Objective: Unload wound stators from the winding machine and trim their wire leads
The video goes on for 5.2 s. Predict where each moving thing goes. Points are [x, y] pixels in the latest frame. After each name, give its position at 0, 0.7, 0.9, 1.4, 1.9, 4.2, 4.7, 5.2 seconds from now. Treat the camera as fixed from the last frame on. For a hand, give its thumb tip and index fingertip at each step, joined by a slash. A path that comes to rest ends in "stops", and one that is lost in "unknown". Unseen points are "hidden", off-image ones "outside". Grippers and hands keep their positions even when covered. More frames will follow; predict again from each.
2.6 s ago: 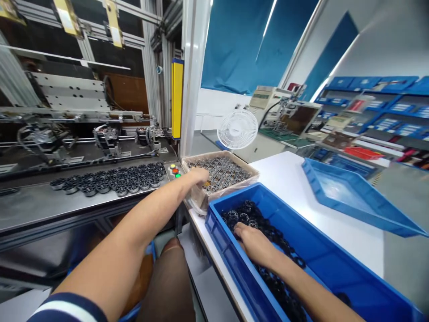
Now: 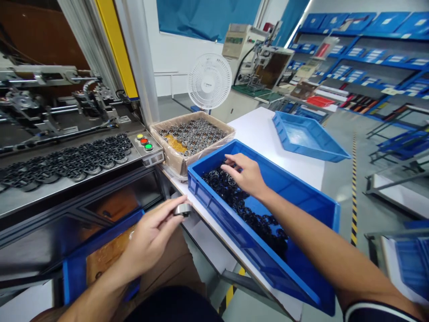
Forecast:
unwound steel stator core: [182, 208] [181, 220] [174, 220] [186, 235] [185, 233] hidden hidden hidden
left hand: [182, 218]/[188, 199] [186, 233]/[189, 207] [183, 238]/[184, 206] [197, 261]/[196, 219] [199, 255]/[194, 219] [131, 150]/[127, 138] [121, 236]/[117, 213] unknown
right hand: [220, 173]/[220, 163] [219, 191]/[219, 188] [224, 182]/[223, 181] [203, 233]/[190, 229] [203, 239]/[191, 230] unknown

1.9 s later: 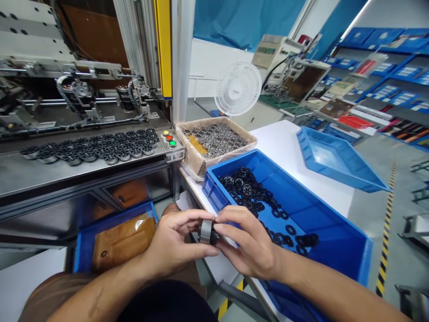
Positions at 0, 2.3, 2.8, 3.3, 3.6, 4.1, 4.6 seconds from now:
left hand: [218, 255]/[215, 219] [157, 144]/[155, 132] [137, 221]/[136, 199] unknown

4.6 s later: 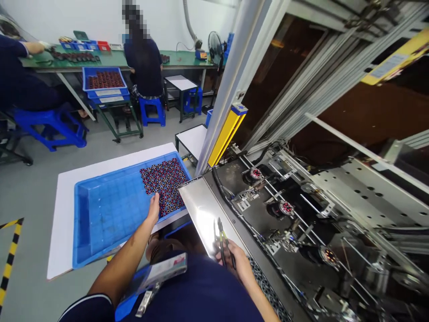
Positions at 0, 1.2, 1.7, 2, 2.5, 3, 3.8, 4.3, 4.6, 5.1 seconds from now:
wire cutters with black and green handles: [223, 241] [242, 173] [243, 174] [230, 179] [271, 212] [273, 212] [321, 274] [321, 271] [327, 272] outside
left hand: [163, 193]/[161, 190] [220, 238]/[219, 232] [219, 238]/[219, 232] unknown
right hand: [227, 241]/[217, 240] [244, 169]/[240, 169] [245, 171]/[243, 171] [242, 180]/[238, 178] [278, 211]/[274, 210] [281, 212]/[276, 211] [336, 283]/[324, 272] [335, 279]/[326, 273] [340, 279]/[330, 272] outside

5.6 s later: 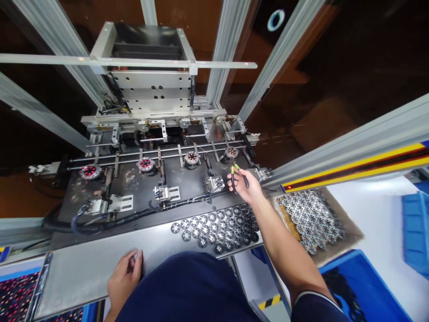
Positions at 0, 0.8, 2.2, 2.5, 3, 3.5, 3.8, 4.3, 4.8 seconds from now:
wire cutters with black and green handles: [235, 169] [244, 238] [153, 242] stops
stator wound with red wire: [90, 171] [90, 171] [90, 171] [92, 172] [96, 171] [91, 171] [88, 171] [65, 264] [88, 273]
stator wound with red wire: [145, 164] [145, 164] [145, 164] [145, 163] [147, 163] [144, 160] [148, 190] [136, 250] [120, 250]
left hand: [141, 256]/[136, 251] [141, 255]/[137, 251] [70, 186]/[66, 174] [93, 174]/[93, 164] [96, 174]/[98, 167] unknown
right hand: [239, 170]/[233, 170] [252, 247]/[229, 232] [146, 170]/[142, 165] [144, 171]/[138, 163] [144, 171]/[139, 165] [135, 165]/[136, 163] [137, 196]/[137, 198] [132, 264]/[129, 265] [158, 232]/[149, 228]

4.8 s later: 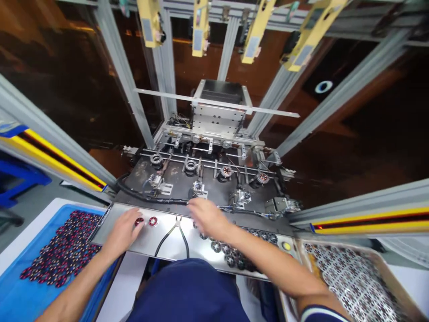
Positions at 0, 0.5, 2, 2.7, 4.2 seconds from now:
stator wound with copper wire: [226, 171] [226, 171] [233, 188] [216, 193] [136, 234]
stator wound with copper wire: [262, 178] [263, 180] [261, 181] [264, 178] [144, 236]
left hand: [145, 218]/[148, 215] [223, 176]/[228, 170] [231, 197]/[231, 177] [217, 203]/[213, 181] [146, 241]/[141, 227]
right hand: [192, 213]/[187, 208] [263, 181]/[263, 177] [261, 181]/[260, 178] [261, 179]/[262, 178] [199, 247]/[196, 240]

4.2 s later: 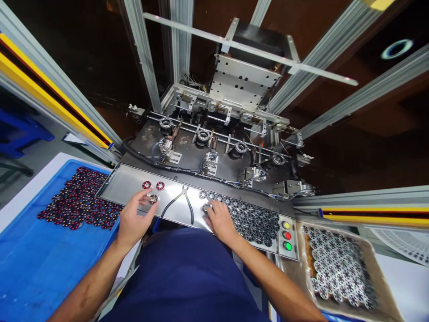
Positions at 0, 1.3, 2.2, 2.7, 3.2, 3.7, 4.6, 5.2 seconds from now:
unwound stator with black caps: [206, 208] [184, 201] [174, 197] [165, 119] stops
unwound stator with black caps: hidden hidden hidden [204, 192] [204, 192] [204, 192] [203, 199] [182, 207]
left hand: [157, 203]/[151, 190] [187, 209]/[186, 193] [172, 205]/[175, 188] [129, 185]/[121, 178] [132, 186]/[124, 180] [132, 186]/[125, 180] [155, 193]/[147, 183] [176, 203]/[190, 195]
right hand: [205, 215]/[203, 209] [193, 206]/[186, 195] [177, 194]/[174, 203] [162, 122]/[162, 119] unknown

